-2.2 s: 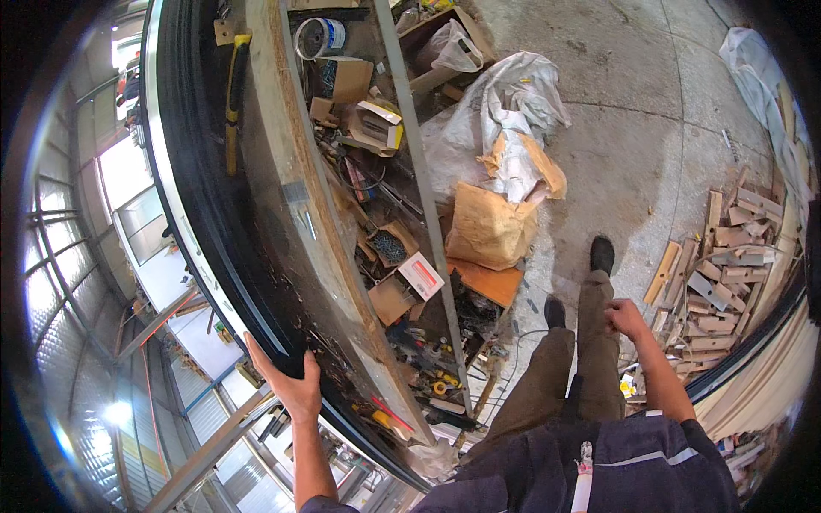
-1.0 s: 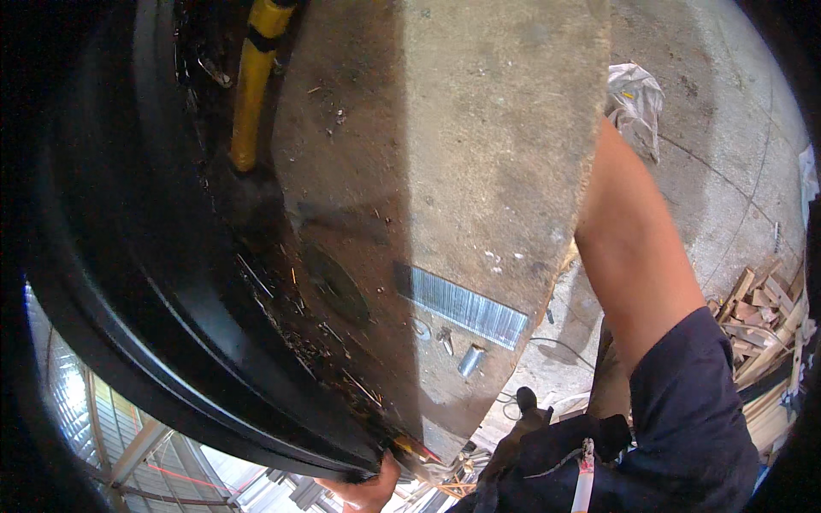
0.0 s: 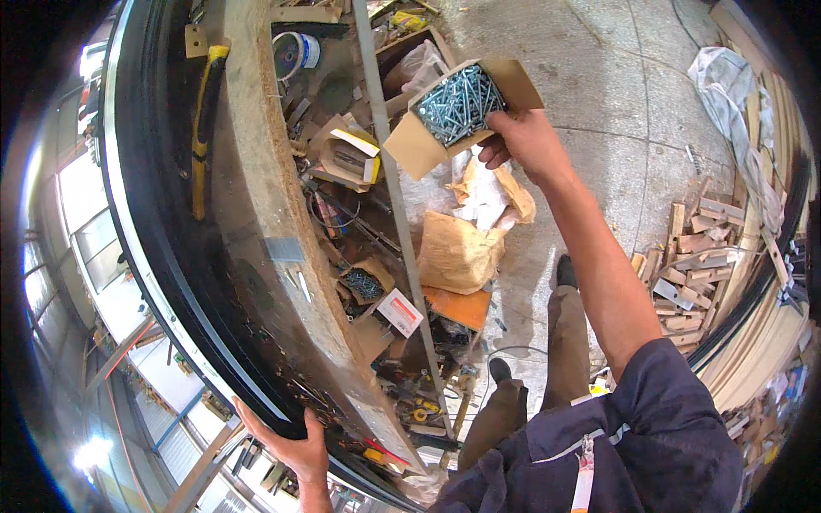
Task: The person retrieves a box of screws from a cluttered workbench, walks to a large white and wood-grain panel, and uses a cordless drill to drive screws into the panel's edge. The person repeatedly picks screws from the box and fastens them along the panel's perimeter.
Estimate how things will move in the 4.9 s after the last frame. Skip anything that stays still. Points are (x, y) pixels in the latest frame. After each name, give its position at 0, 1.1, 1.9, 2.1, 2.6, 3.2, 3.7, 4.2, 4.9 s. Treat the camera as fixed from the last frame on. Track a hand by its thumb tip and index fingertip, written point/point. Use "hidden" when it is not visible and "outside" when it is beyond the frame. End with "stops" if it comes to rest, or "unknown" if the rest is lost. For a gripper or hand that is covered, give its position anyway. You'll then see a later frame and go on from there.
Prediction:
open cardboard box of silver screws: (459, 106) (582, 325) (585, 329) (584, 328) (575, 326) (569, 325) (570, 322) (566, 328) (536, 369)
cardboard screw box with red and white label: (390, 319) (390, 319) (465, 346) (481, 355) (476, 359) (463, 365) (426, 354) (398, 337) (398, 337)
left hand: (301, 418)/(239, 402) (421, 344)/(430, 332) (458, 361)/(472, 363) (474, 368)/(486, 373) (472, 368)/(476, 374) (461, 377)/(468, 376) (430, 368)/(438, 361) (409, 352)/(419, 345) (526, 365)/(519, 359)
right hand: (487, 117)/(482, 116) (600, 324)/(597, 333) (604, 327)/(601, 332) (602, 328)/(598, 333) (594, 326)/(592, 328) (587, 323)/(587, 329) (587, 322)/(585, 329) (584, 325)/(583, 327) (556, 361)/(552, 339)

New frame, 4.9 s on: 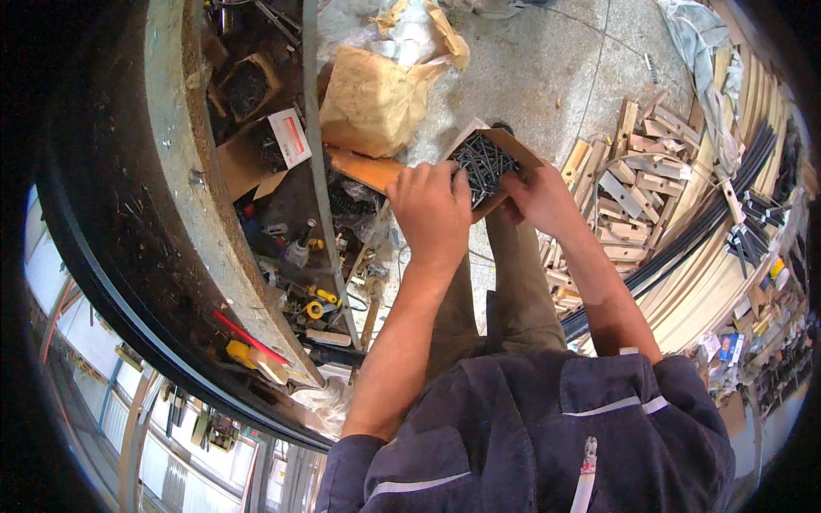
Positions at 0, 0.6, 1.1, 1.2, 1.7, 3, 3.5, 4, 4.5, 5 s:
open cardboard box of silver screws: (484, 167) (467, 192) (471, 208) (470, 210) (470, 252) (533, 202) (490, 149) (448, 59) hidden hidden
single silver screw: hidden (428, 192) (420, 223) (420, 230) hidden hidden hidden hidden hidden hidden
left hand: (465, 174)/(453, 165) (418, 204)/(422, 200) (418, 234)/(421, 223) (417, 241)/(420, 232) (439, 313)/(433, 286) (238, 306)/(218, 287) (234, 281)/(225, 275) (243, 289)/(232, 287) (270, 296)/(250, 296) (250, 300)/(233, 296)
right hand: (507, 181)/(499, 152) (498, 198)/(489, 163) (501, 218)/(494, 204) (502, 224)/(494, 205) (496, 268)/(489, 239) (553, 214)/(546, 222) (514, 160)/(509, 154) (475, 66)/(471, 66) outside (373, 4)/(377, 15)

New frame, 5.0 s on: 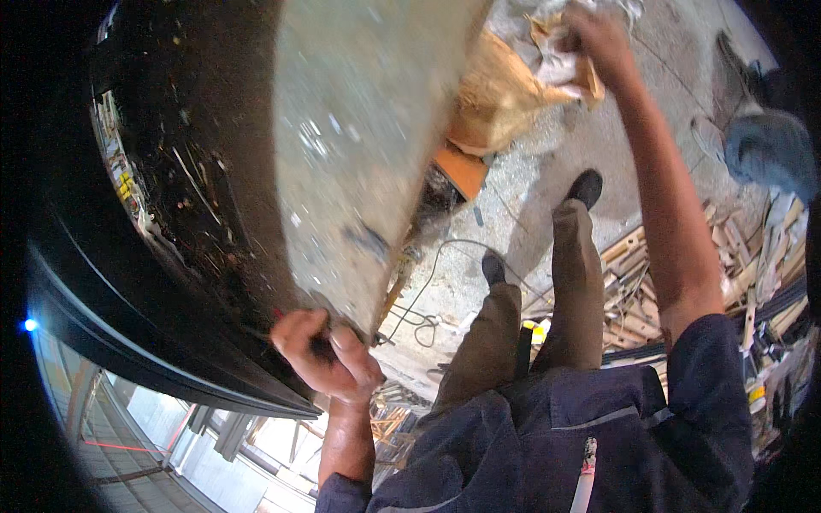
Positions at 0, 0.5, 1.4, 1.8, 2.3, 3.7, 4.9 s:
worn brown box of dark screws: hidden hidden hidden hidden (296, 250) (456, 355) hidden
left hand: (341, 329)/(315, 315) (372, 381)/(371, 345) (419, 384)/(424, 390) (418, 356)/(412, 348) (305, 258)/(284, 259) (446, 374)/(445, 374) (357, 308)/(339, 300)
right hand: (565, 16)/(559, 26) (539, 319)/(543, 307) (498, 372)/(499, 367) (493, 376)/(494, 370) (506, 371)/(507, 365) (506, 364)/(507, 359) (510, 362)/(513, 356)

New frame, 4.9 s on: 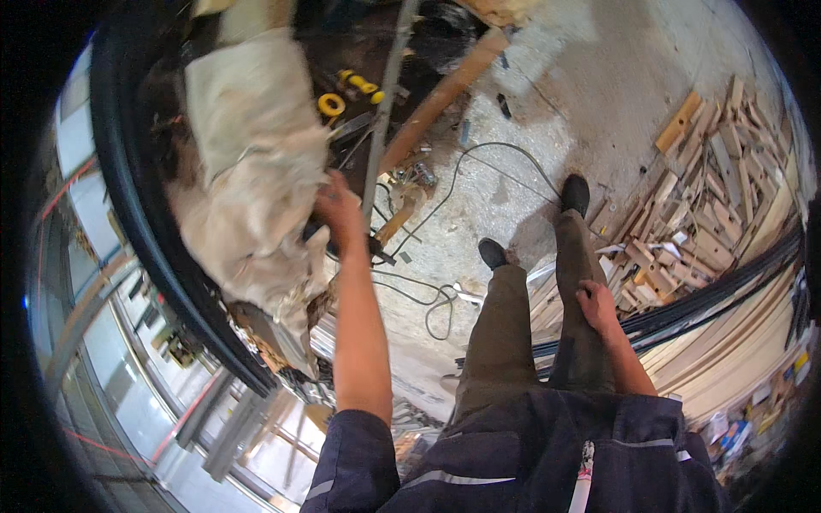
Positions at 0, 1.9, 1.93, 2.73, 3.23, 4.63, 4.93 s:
left hand: (336, 175)/(311, 174) (339, 361)/(351, 360) (335, 357)/(347, 356) (232, 291)/(238, 290) (217, 250)/(221, 252) (164, 126)/(170, 126) (162, 111)/(165, 114)
right hand: (580, 291)/(581, 284) (256, 348)/(259, 338) (255, 343)/(258, 333) (224, 276)/(230, 272) (174, 237)/(178, 229) (160, 145)/(163, 146) (154, 130)/(158, 130)

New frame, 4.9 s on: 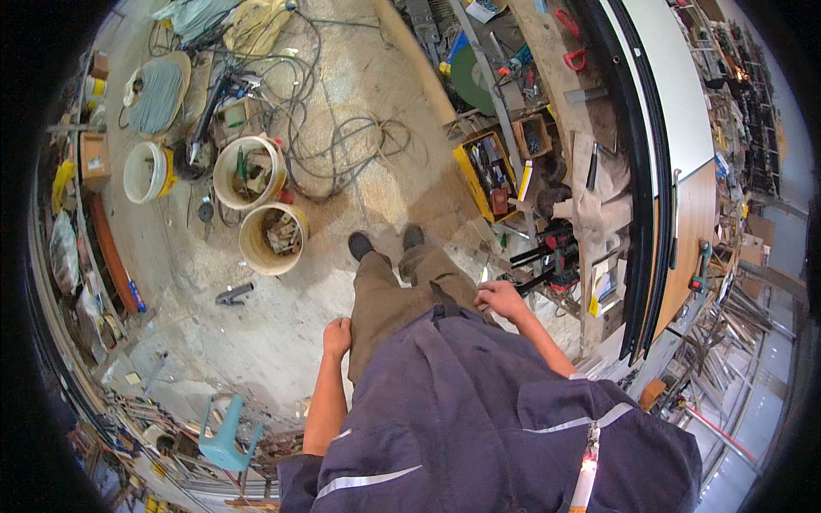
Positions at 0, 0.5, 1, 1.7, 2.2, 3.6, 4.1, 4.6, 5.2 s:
white box of bluish screws: (485, 9) (485, 9) (485, 9) (485, 9) (496, 28) (473, 15) outside outside outside
left hand: (347, 319)/(346, 325) (332, 235)/(328, 241) (357, 11)/(380, 27) (291, 86)/(289, 99) (293, 85)/(293, 98) (476, 10)/(464, 5) outside outside outside
right hand: (480, 296)/(475, 296) (481, 244)/(476, 245) (475, 132)/(469, 133) (493, 37)/(480, 43) (507, 48)/(489, 47) (495, 44)/(493, 50) outside outside outside

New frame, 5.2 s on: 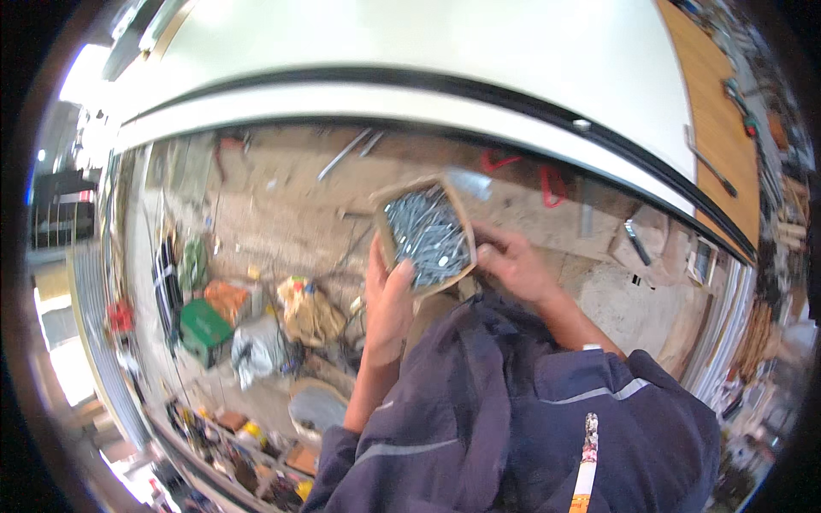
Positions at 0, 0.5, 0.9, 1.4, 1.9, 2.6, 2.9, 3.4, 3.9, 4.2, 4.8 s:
white box of bluish screws: (426, 236) (544, 178) (537, 46) stops
long black edge trim strip: (513, 100) (513, 100) (513, 100) (530, 129) (533, 126) (502, 226) (504, 196) (513, 177) (500, 138) (504, 134) (510, 130)
left hand: (406, 262)/(395, 227) (521, 181)/(517, 160) (519, 41)/(522, 45) (410, 48)/(394, 52) (311, 65)/(310, 89) (286, 172)/(282, 170) (291, 151)/(292, 151) (282, 147)/(287, 147) (275, 115)/(284, 112) (284, 115)/(286, 115) (273, 114)/(277, 115)
right hand: (472, 250)/(458, 228) (581, 226)/(568, 201) (617, 252)/(610, 241) (653, 198)/(650, 189) (663, 157)/(654, 166) (658, 257)/(656, 251) (656, 230)/(654, 224) (657, 224)/(655, 217) (661, 201)/(656, 198) (669, 202)/(674, 201) (666, 199)/(664, 197)

